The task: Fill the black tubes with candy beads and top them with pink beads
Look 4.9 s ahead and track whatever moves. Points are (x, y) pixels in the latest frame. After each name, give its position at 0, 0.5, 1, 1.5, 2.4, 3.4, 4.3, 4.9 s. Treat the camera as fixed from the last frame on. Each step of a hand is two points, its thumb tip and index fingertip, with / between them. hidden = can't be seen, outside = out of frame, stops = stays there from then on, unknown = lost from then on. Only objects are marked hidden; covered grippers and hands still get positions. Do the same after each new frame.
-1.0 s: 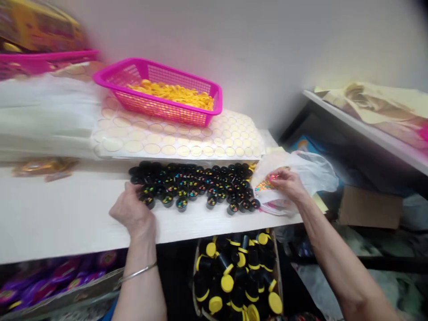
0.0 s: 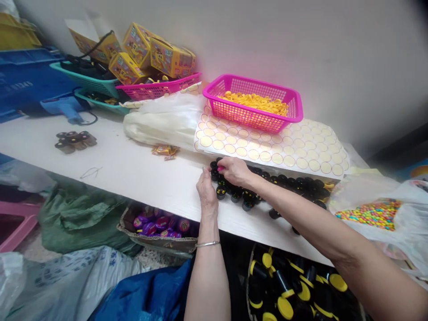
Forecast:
small pink plastic scoop: (221, 169) (269, 178) (338, 191) (353, 207) (258, 171) (240, 169) (381, 211) (377, 205)
right hand: (221, 170)/(219, 172) (218, 171)/(217, 173) (336, 193)/(333, 189) (357, 212)/(349, 211) (256, 176)/(256, 174) (238, 173)/(234, 171) (372, 209)/(368, 207) (372, 207)/(373, 206)

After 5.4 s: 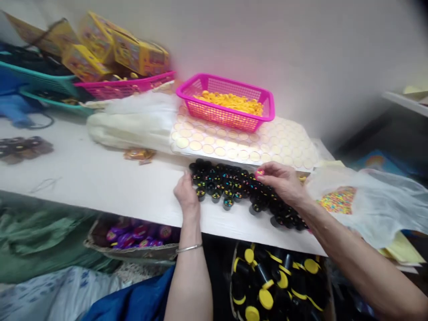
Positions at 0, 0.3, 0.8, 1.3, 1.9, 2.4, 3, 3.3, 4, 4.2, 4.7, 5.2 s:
small pink plastic scoop: (259, 174) (211, 166) (256, 175) (310, 185) (323, 191) (279, 175) hidden hidden hidden hidden (259, 164) (337, 195)
left hand: (187, 172)/(194, 175) (187, 171)/(194, 173) (185, 172)/(194, 173) (180, 170)/(187, 171) (186, 158)/(189, 163) (188, 159)/(194, 163) (185, 161)/(194, 167) (185, 162)/(195, 169) (185, 161)/(194, 168) (185, 160)/(194, 168) (187, 161)/(192, 166) (187, 159)/(191, 163)
right hand: (259, 177)/(259, 174) (210, 169)/(208, 170) (209, 171)/(206, 172) (309, 188)/(308, 183) (319, 195)/(318, 192) (279, 177)/(280, 171) (198, 168)/(195, 169) (193, 168)/(193, 171) (213, 162)/(209, 166) (206, 169)/(208, 175) (259, 169)/(256, 164) (343, 197)/(333, 196)

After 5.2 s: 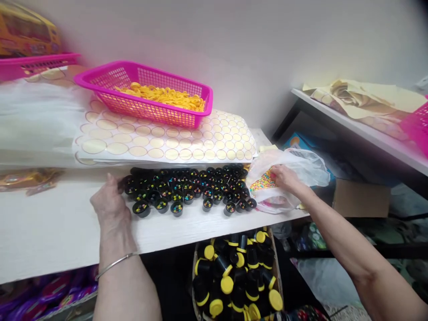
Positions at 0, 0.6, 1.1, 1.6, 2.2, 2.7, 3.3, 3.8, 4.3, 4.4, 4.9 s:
small pink plastic scoop: (273, 176) (270, 174) (268, 176) (236, 174) (137, 177) (153, 169) (152, 174) (154, 172) (196, 174) (207, 175) (255, 177)
left hand: (113, 175)/(122, 178) (112, 176)/(120, 179) (112, 176)/(120, 180) (112, 175)/(125, 180) (107, 178)/(123, 185) (111, 178)/(127, 186) (113, 179)/(129, 186) (112, 178)/(127, 189) (111, 179)/(129, 187) (112, 179)/(128, 185) (118, 175)/(124, 179)
right hand: (276, 177)/(271, 177) (269, 176)/(270, 174) (267, 180)/(263, 179) (235, 177)/(233, 171) (136, 181)/(134, 180) (152, 173)/(151, 172) (153, 178)/(151, 177) (155, 175)/(154, 176) (152, 174)/(153, 176) (150, 173)/(151, 175) (250, 179)/(246, 176)

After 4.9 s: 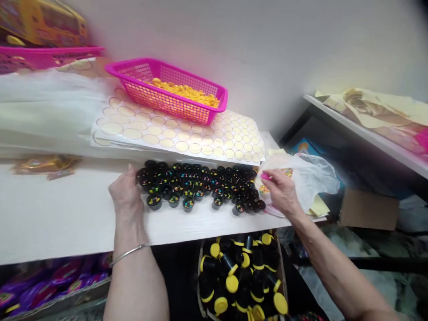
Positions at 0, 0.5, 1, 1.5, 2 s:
small pink plastic scoop: (266, 177) (275, 180) (259, 173) (154, 165) hidden
right hand: (261, 179)/(257, 175) (272, 184)/(271, 182) (255, 177)/(257, 171) (153, 170)/(152, 168) (150, 168)/(152, 166)

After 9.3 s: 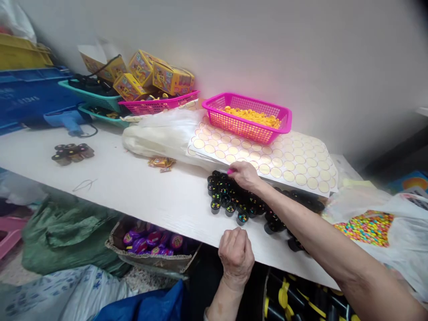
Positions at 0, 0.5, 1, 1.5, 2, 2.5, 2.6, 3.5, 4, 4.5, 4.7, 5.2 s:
small pink plastic scoop: (231, 172) (227, 174) (261, 180) (314, 188) (352, 223) (349, 208) (322, 195) (215, 175) (219, 175) (416, 257) outside outside
left hand: (243, 235)/(249, 236) (241, 235)/(248, 236) (241, 235)/(248, 234) (244, 231)/(249, 230) (245, 228)/(249, 228) (246, 230)/(249, 229) (245, 231)/(249, 230) (241, 235)/(247, 233) (241, 235)/(247, 233) (243, 231)/(248, 231) (243, 231)/(247, 230) (277, 291)/(277, 285)
right hand: (230, 174)/(229, 175) (228, 174)/(227, 176) (221, 175)/(217, 176) (312, 192)/(308, 188) (359, 229)/(351, 229) (344, 211)/(347, 204) (317, 199)/(319, 190) (216, 177)/(213, 179) (217, 176)/(215, 175) (412, 258)/(415, 249) outside outside

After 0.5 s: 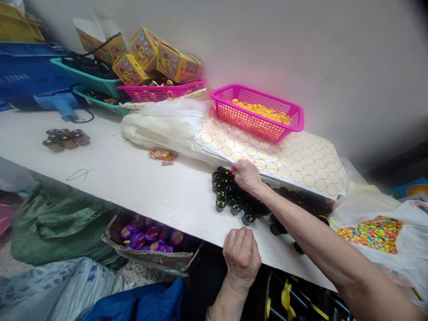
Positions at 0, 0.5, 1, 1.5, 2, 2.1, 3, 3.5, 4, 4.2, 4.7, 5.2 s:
small pink plastic scoop: (233, 170) (271, 178) (329, 191) (361, 227) (366, 213) (339, 198) (221, 171) (226, 171) outside outside outside outside
left hand: (248, 235)/(255, 237) (248, 236)/(256, 234) (251, 231)/(256, 230) (252, 228)/(256, 228) (253, 230)/(256, 229) (252, 231)/(256, 230) (247, 235)/(254, 233) (247, 235)/(254, 233) (250, 231)/(254, 231) (250, 231)/(253, 230) (285, 295)/(285, 289) (305, 318)/(293, 301)
right hand: (234, 171)/(232, 173) (226, 171)/(223, 172) (327, 194)/(323, 190) (367, 233)/(358, 233) (360, 216)/(362, 209) (333, 202)/(335, 192) (222, 173)/(218, 175) (224, 172)/(221, 171) outside outside outside outside

